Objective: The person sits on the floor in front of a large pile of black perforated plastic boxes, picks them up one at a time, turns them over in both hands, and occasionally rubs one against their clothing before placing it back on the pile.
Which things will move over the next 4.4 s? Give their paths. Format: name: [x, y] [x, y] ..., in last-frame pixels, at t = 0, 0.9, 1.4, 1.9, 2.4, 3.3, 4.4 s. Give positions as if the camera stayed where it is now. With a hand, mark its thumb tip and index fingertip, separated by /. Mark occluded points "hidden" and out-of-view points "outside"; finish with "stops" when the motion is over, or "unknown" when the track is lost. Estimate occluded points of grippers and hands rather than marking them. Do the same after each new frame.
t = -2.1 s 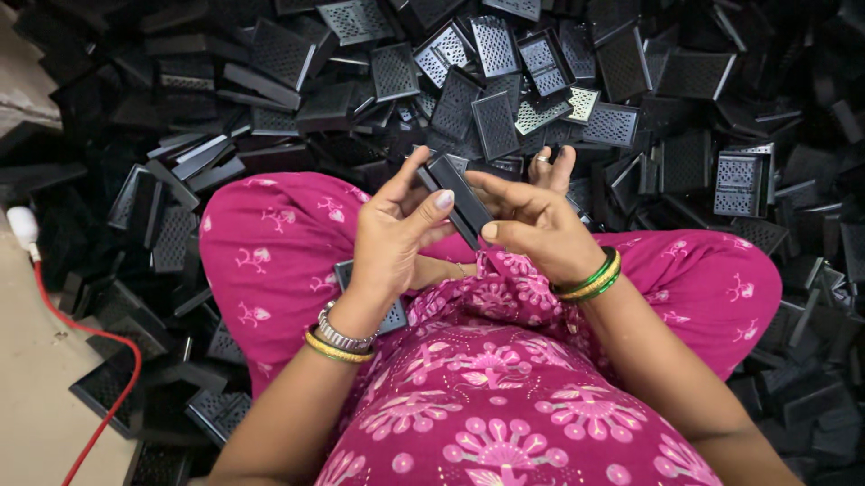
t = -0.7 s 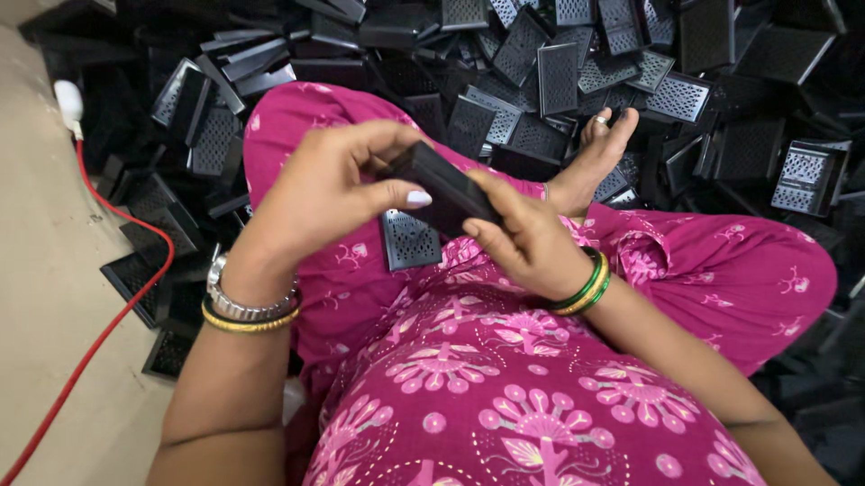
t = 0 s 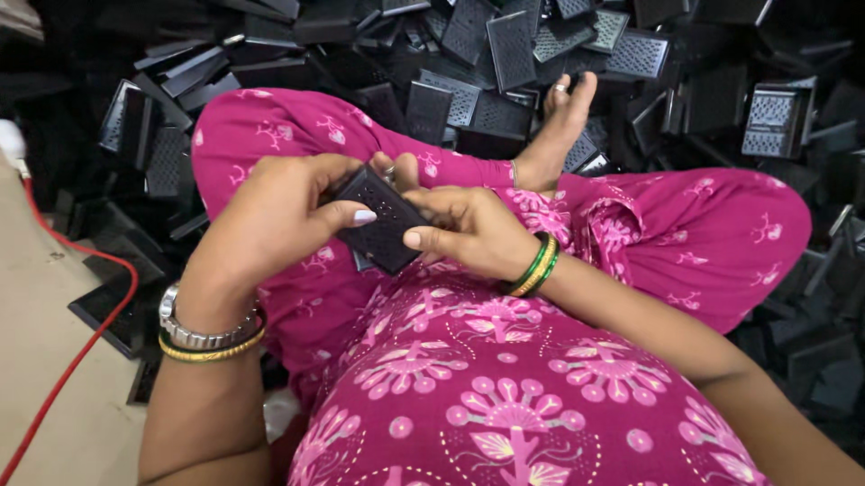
black perforated plastic box: [362, 257] [362, 257] [362, 257] [362, 257] [362, 257] [394, 277] [648, 224]
black perforated plastic box: [378, 220] [435, 170] [458, 137] [464, 142] [464, 153] [391, 234] [664, 197]
left hand: [363, 217]/[366, 182] [413, 181]/[427, 144] [450, 145]/[436, 70] [450, 132]/[437, 76] [456, 143]/[441, 89] [416, 219]/[383, 201] [338, 195]/[334, 179]
right hand: [412, 237]/[393, 208] [469, 180]/[471, 124] [479, 177]/[473, 104] [487, 179]/[479, 118] [478, 180]/[467, 127] [401, 242]/[396, 199] [593, 253]/[653, 208]

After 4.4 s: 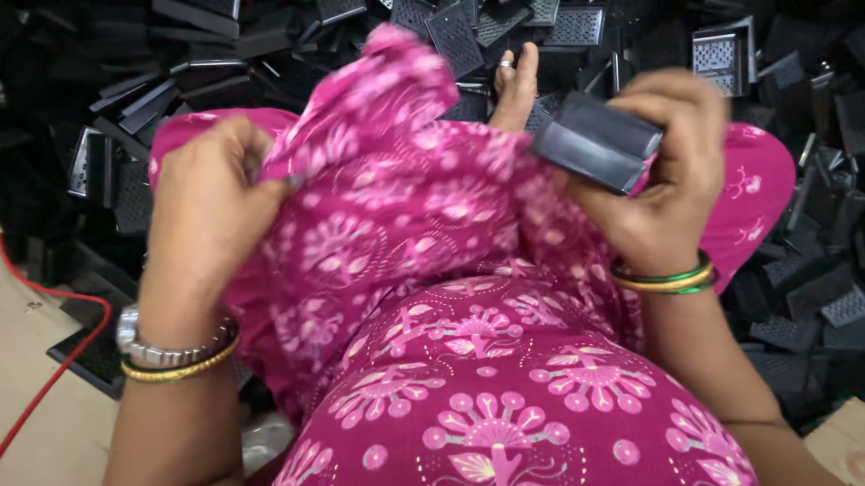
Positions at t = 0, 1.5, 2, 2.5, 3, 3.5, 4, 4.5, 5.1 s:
black perforated plastic box: [591, 159] [491, 229] stops
black perforated plastic box: [604, 132] [448, 208] stops
black perforated plastic box: hidden [370, 58] [417, 71] [428, 111] [424, 138] [412, 236] [420, 222] [416, 215] [416, 215]
black perforated plastic box: hidden hidden hidden hidden hidden hidden outside outside [404, 64]
left hand: [284, 184]/[277, 169] [336, 22]/[342, 0] [386, 36]/outside [415, 102]/[391, 50] [374, 111]/[376, 78] [421, 182]/[405, 167] [440, 167]/[425, 134] [422, 106]/[414, 83] [387, 74]/[382, 59]
right hand: [540, 195]/[583, 132] outside [446, 87]/[441, 38] [450, 121]/[434, 88] [424, 163]/[414, 125] [411, 71]/[422, 56] [446, 34]/outside [478, 10]/outside [445, 39]/[454, 40]

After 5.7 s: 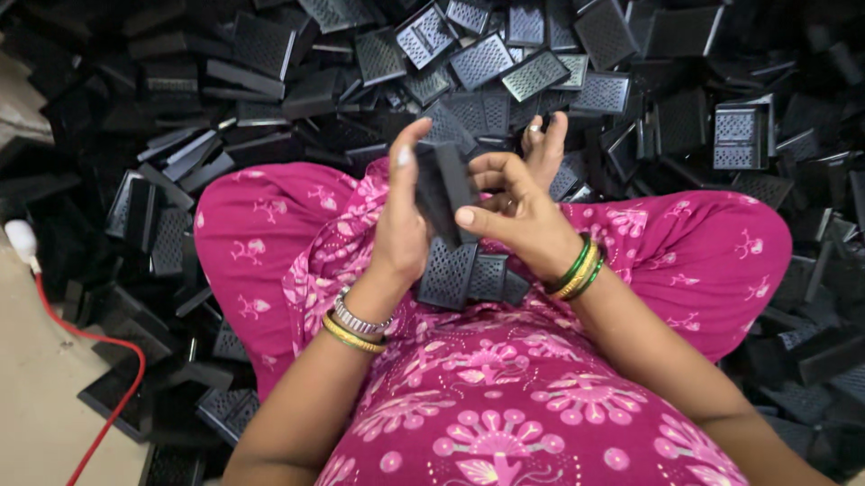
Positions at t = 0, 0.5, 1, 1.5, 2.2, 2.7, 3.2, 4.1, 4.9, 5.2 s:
black perforated plastic box: [446, 192] [467, 206] [471, 245] [456, 267] stops
black perforated plastic box: hidden hidden hidden hidden [370, 136] [364, 134] [441, 154] [465, 183] [488, 223] [496, 223]
left hand: [398, 152]/[426, 123] [463, 204]/[442, 147] [457, 223]/[459, 208] [440, 249]/[420, 232] [361, 107]/[348, 82] [333, 98]/[348, 84] [413, 140]/[415, 107] [449, 178]/[438, 143] [471, 218]/[459, 173] [470, 216]/[456, 170]
right hand: [468, 207]/[470, 164] [488, 228]/[467, 180] [470, 246]/[451, 202] [494, 92]/[484, 81] [403, 117]/[396, 122] [449, 67]/[455, 60] [473, 168]/[458, 142] [466, 224]/[463, 157] [516, 249]/[500, 207] [538, 245]/[524, 206]

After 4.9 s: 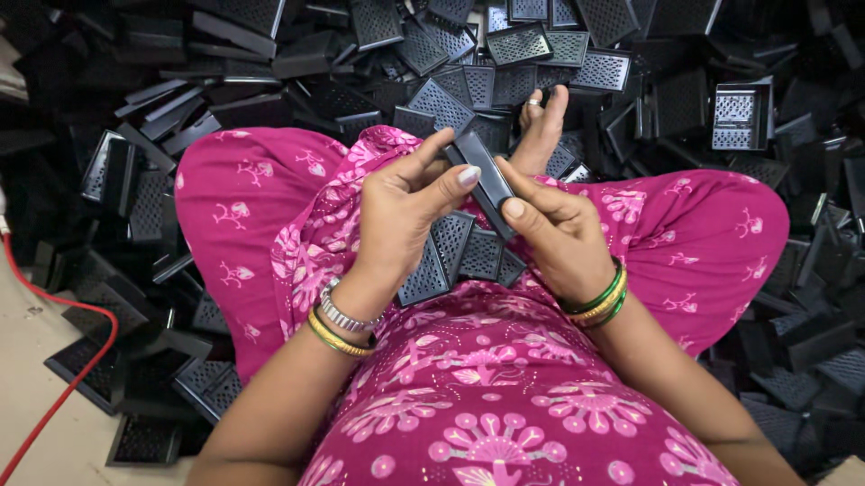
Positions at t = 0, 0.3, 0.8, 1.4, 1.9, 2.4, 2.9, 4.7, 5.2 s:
black perforated plastic box: [423, 271] [423, 271] [423, 271] [423, 271] [421, 261] [463, 272] [447, 276] [681, 358] hidden
black perforated plastic box: [451, 240] [451, 240] [451, 240] [451, 240] [451, 240] [449, 233] [447, 229] [725, 366] hidden
black perforated plastic box: [484, 182] [493, 183] [488, 183] [488, 180] [527, 263] hidden hidden [698, 437] hidden
left hand: [467, 176]/[456, 131] [465, 173]/[452, 128] [471, 175]/[457, 137] [488, 182]/[470, 134] [429, 252]/[388, 242] [464, 281]/[421, 230] [463, 310]/[448, 222] [706, 452]/[704, 344] [576, 307]/[586, 289]
right hand: [513, 208]/[497, 167] [536, 206]/[522, 167] [509, 219]/[499, 176] [495, 231]/[496, 170] [524, 261]/[521, 236] [484, 310]/[499, 237] [460, 323]/[441, 264] [656, 430]/[758, 369] unknown

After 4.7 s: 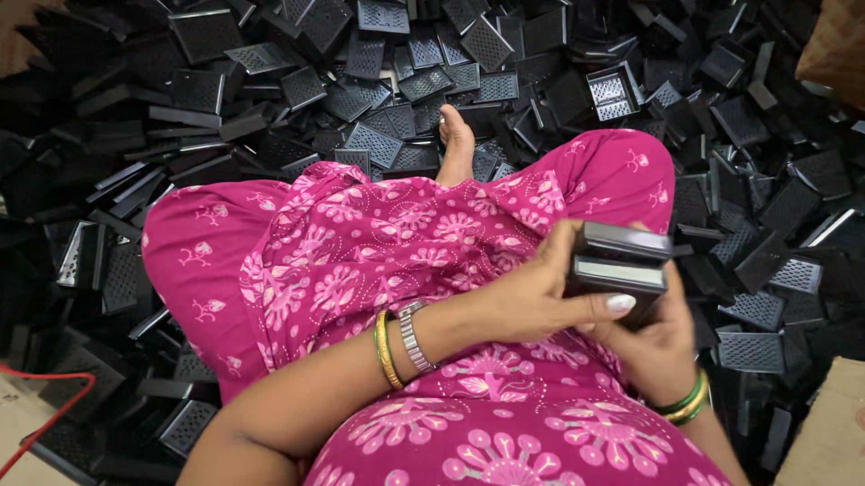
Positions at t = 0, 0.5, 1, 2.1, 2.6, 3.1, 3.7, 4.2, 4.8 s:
left hand: [621, 303]/[603, 230] [497, 236]/[509, 227] [411, 115]/[419, 115] [428, 143]/[423, 137] [425, 135]/[415, 131] [410, 103]/[409, 100] [402, 130]/[405, 131] [384, 156]/[389, 154] [349, 125]/[355, 122]

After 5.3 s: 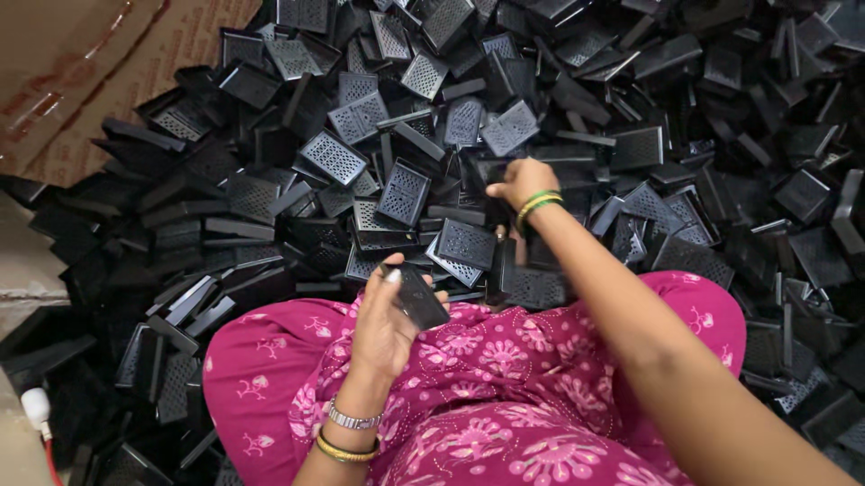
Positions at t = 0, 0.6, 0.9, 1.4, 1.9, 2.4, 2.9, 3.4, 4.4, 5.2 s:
black perforated plastic box: [418, 296] [467, 319] [468, 337] [453, 353] [452, 406] [454, 390] stops
black perforated plastic box: hidden hidden [502, 283] [502, 283] [501, 280] [452, 325] [484, 232] [453, 315] [451, 328] [454, 329]
left hand: [389, 275]/[399, 256] [445, 309]/[438, 273] [454, 327]/[444, 286] [426, 346]/[425, 311] [453, 386]/[438, 363] [448, 313]/[445, 306] [425, 306]/[423, 292] [428, 302]/[434, 276] [451, 327]/[419, 279] [461, 335]/[425, 282]
right hand: [489, 190]/[512, 176] [491, 331]/[479, 291] [486, 341]/[469, 301] [459, 386]/[442, 338] [498, 272]/[515, 241] [472, 337]/[471, 284] [471, 271]/[487, 224] [454, 342]/[465, 275] [475, 342]/[460, 304] [477, 344]/[460, 304]

